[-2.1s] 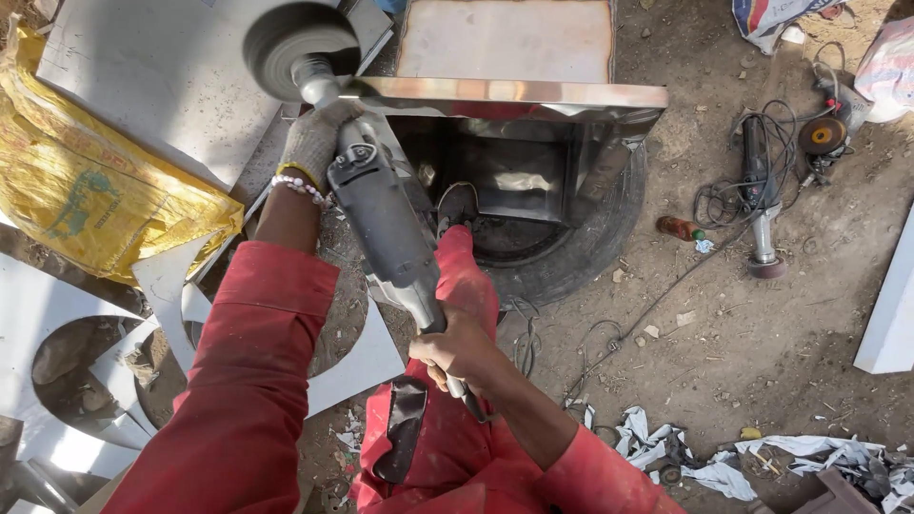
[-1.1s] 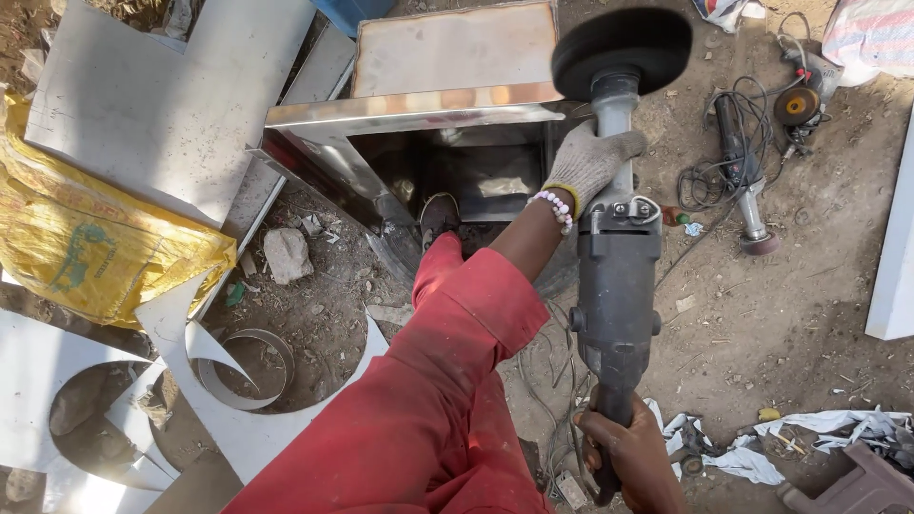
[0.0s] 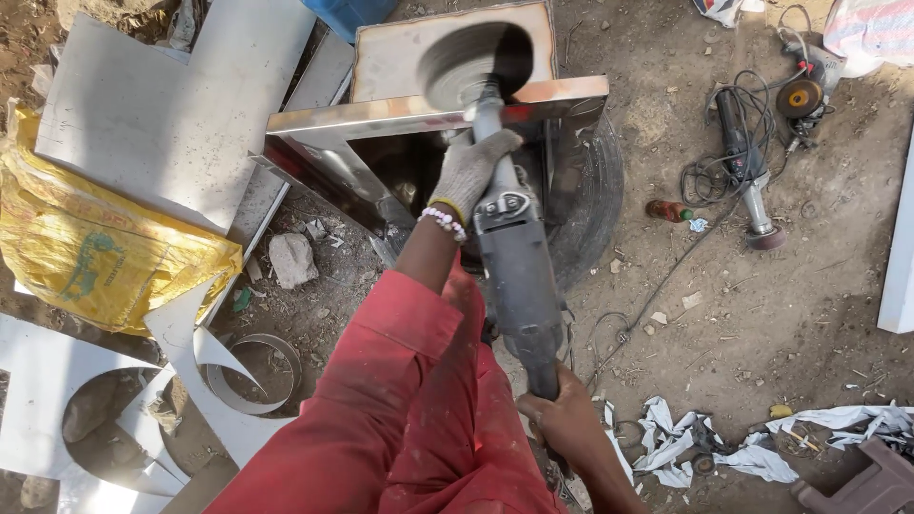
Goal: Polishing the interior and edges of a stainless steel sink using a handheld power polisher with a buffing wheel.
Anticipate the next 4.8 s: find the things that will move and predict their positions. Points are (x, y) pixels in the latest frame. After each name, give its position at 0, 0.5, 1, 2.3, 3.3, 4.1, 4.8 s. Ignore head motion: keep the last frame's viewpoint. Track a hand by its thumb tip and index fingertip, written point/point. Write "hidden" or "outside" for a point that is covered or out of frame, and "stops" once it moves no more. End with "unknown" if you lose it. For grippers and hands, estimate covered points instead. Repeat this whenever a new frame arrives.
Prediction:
large grey power polisher with buffing wheel: (510, 240) (474, 341) (493, 357) (519, 334) stops
small blue polishing compound bar: hidden hidden hidden (612, 93) (615, 94) (637, 71) (614, 81)
left hand: (520, 139)/(509, 140) (460, 240)/(458, 234) (506, 286)/(496, 276) (524, 284)/(512, 278) (525, 283)/(524, 285) (531, 287)/(526, 289) (536, 282)/(528, 285)
right hand: (522, 400)/(524, 377) (538, 263)/(530, 249) (491, 275)/(472, 254) (615, 86)/(626, 72) (614, 96)/(622, 78) (637, 71)/(643, 70) (612, 86)/(616, 75)

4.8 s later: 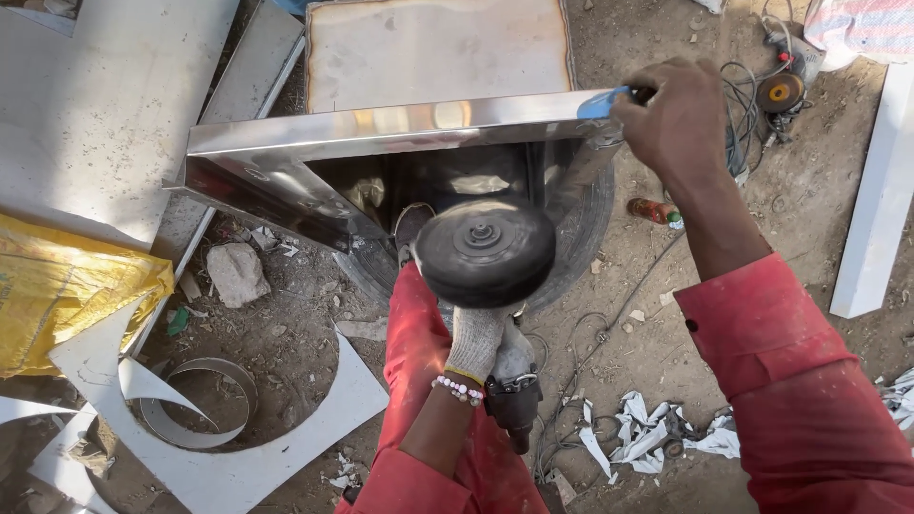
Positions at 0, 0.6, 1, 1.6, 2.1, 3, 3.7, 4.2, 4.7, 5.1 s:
large grey power polisher with buffing wheel: (510, 368) (514, 373) (520, 377) (515, 384) (637, 324) (608, 308) (572, 298) (334, 291) (329, 288) (591, 287)
small blue polishing compound bar: (626, 96) (542, 121) (549, 269) hidden hidden hidden hidden hidden hidden hidden
left hand: (527, 314)/(519, 318) (526, 314)/(516, 319) (527, 305)/(523, 301) (496, 292)/(489, 296) (680, 165)/(644, 172) (655, 165)/(634, 167) (601, 152)/(575, 162) (322, 180)/(315, 182) (314, 179)/(307, 176) (599, 176)/(584, 172)
right hand: (625, 102)/(627, 87) (543, 114)/(555, 97) (554, 279)/(553, 261) (561, 496)/(583, 417) (589, 496)/(606, 496) (569, 484)/(579, 468) (556, 482)/(577, 480) (395, 491)/(407, 415) (393, 479)/(416, 455) (564, 489)/(587, 485)

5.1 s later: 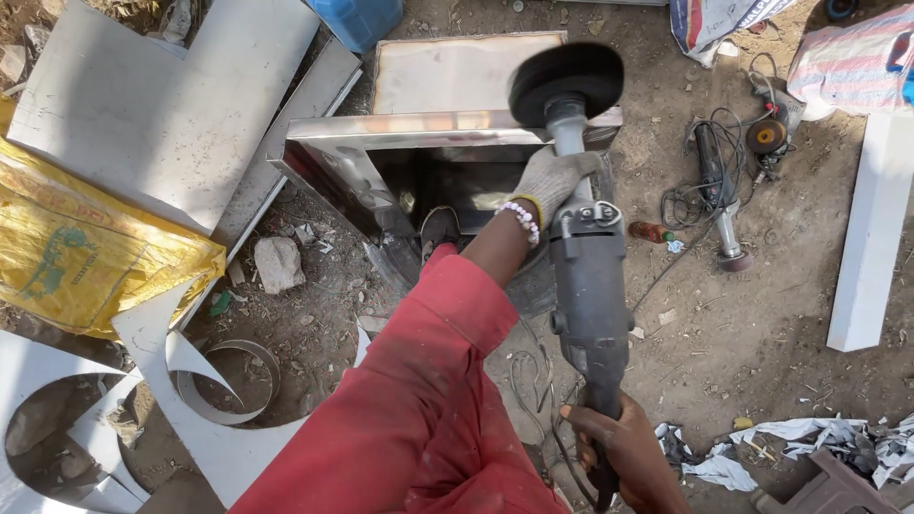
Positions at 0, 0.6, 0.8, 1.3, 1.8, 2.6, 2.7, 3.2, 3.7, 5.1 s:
large grey power polisher with buffing wheel: (588, 250) (454, 237) (370, 219) (480, 243) (636, 238) (617, 244) (600, 247) (445, 230) (361, 216) (401, 234)
left hand: (597, 166)/(586, 165) (457, 154)/(450, 154) (382, 148)/(360, 153) (479, 158)/(469, 156) (654, 158)/(636, 157) (633, 165)/(614, 159) (616, 164)/(605, 161) (449, 148)/(437, 155) (375, 151)/(347, 158) (411, 153)/(386, 151)
right hand: (560, 412)/(580, 412) (463, 392)/(485, 385) (403, 373)/(414, 363) (488, 402)/(510, 392) (591, 397)/(610, 399) (576, 404)/(597, 406) (563, 404)/(586, 410) (452, 388)/(473, 379) (401, 369)/(412, 363) (446, 381)/(452, 371)

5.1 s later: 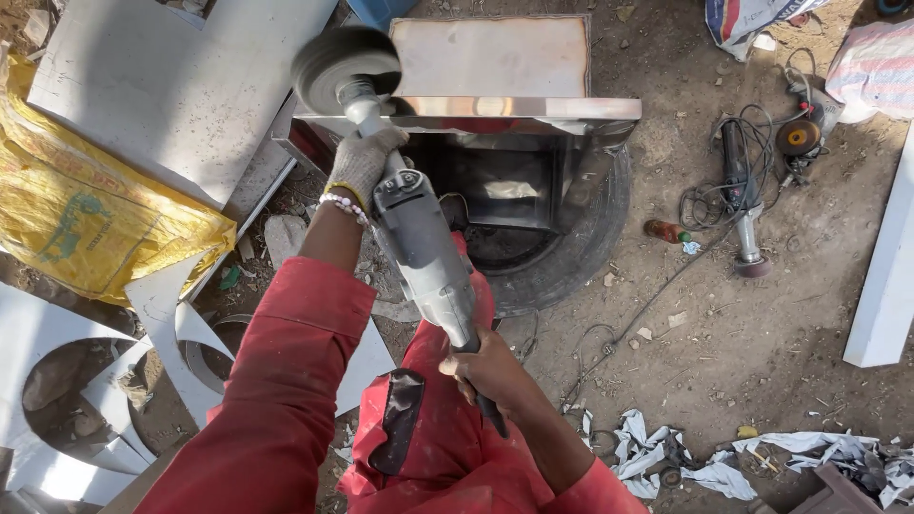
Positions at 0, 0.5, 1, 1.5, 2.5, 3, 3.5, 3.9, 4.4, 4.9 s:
large grey power polisher with buffing wheel: (411, 218) (638, 262) (436, 232) (636, 263) (639, 268) (452, 231) (347, 205) (343, 210) (434, 239) (576, 251)
left hand: (425, 136)/(401, 133) (658, 171)/(640, 164) (440, 146)/(433, 147) (655, 174)/(642, 165) (659, 177)/(643, 172) (456, 145)/(443, 145) (340, 130)/(322, 129) (333, 136)/(311, 137) (436, 152)/(416, 152) (594, 160)/(577, 159)
right hand: (448, 368)/(455, 359) (590, 417)/(606, 417) (474, 386)/(482, 376) (590, 421)/(606, 420) (592, 425)/(607, 428) (474, 391)/(487, 382) (394, 353)/(397, 339) (394, 358)/(395, 344) (461, 395)/(467, 383) (540, 415)/(555, 412)

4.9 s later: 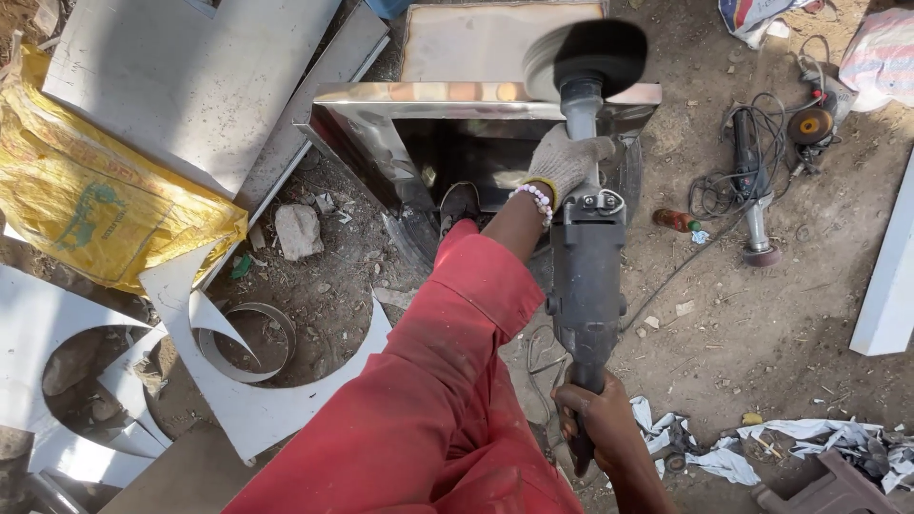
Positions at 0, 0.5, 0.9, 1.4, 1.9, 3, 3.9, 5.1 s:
large grey power polisher with buffing wheel: (590, 236) (506, 226) (595, 219) (520, 210) (619, 213) (650, 210) (626, 221) (612, 238)
left hand: (608, 145)/(590, 144) (524, 137)/(506, 138) (611, 146)/(592, 147) (552, 147)/(522, 141) (663, 143)/(619, 137) (698, 144)/(655, 141) (650, 140)/(634, 146) (643, 153)/(626, 152)
right hand: (553, 395)/(568, 392) (503, 385)/(524, 372) (553, 386)/(568, 386) (514, 388)/(522, 381) (564, 379)/(574, 371) (591, 373)/(599, 368) (582, 388)/(597, 374) (566, 392)/(583, 384)

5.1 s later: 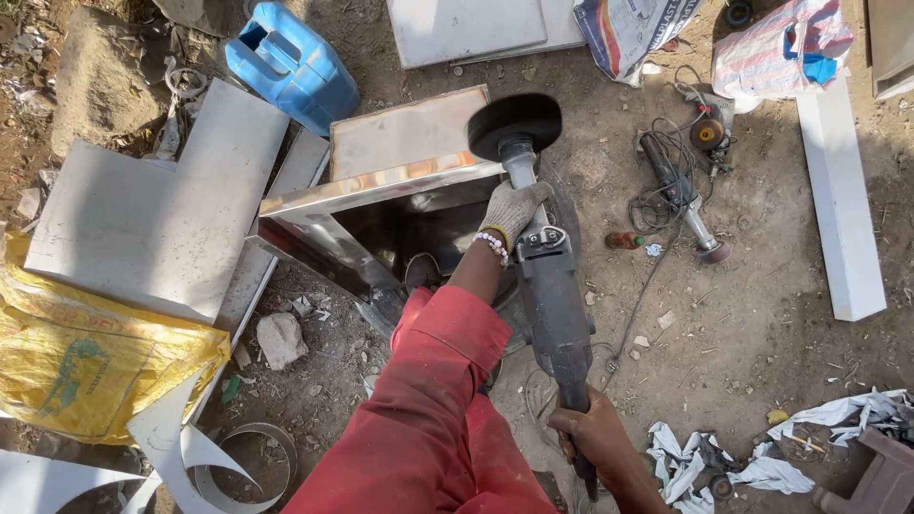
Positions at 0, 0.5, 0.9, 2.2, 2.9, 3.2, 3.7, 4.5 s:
large grey power polisher with buffing wheel: (546, 266) (547, 266) (476, 284) (315, 286) (566, 260) (460, 280) (551, 253) (453, 273)
left hand: (548, 189)/(538, 192) (547, 187)/(538, 187) (473, 206)/(465, 211) (309, 218)/(295, 233) (561, 187)/(550, 189) (458, 202)/(449, 209) (548, 182)/(530, 182) (476, 204)/(449, 206)
right hand: (548, 421)/(561, 409) (549, 418)/(566, 406) (515, 427)/(522, 418) (392, 410)/(394, 400) (565, 427)/(579, 416) (498, 433)/(509, 419) (546, 419)/(561, 408) (481, 427)/(488, 419)

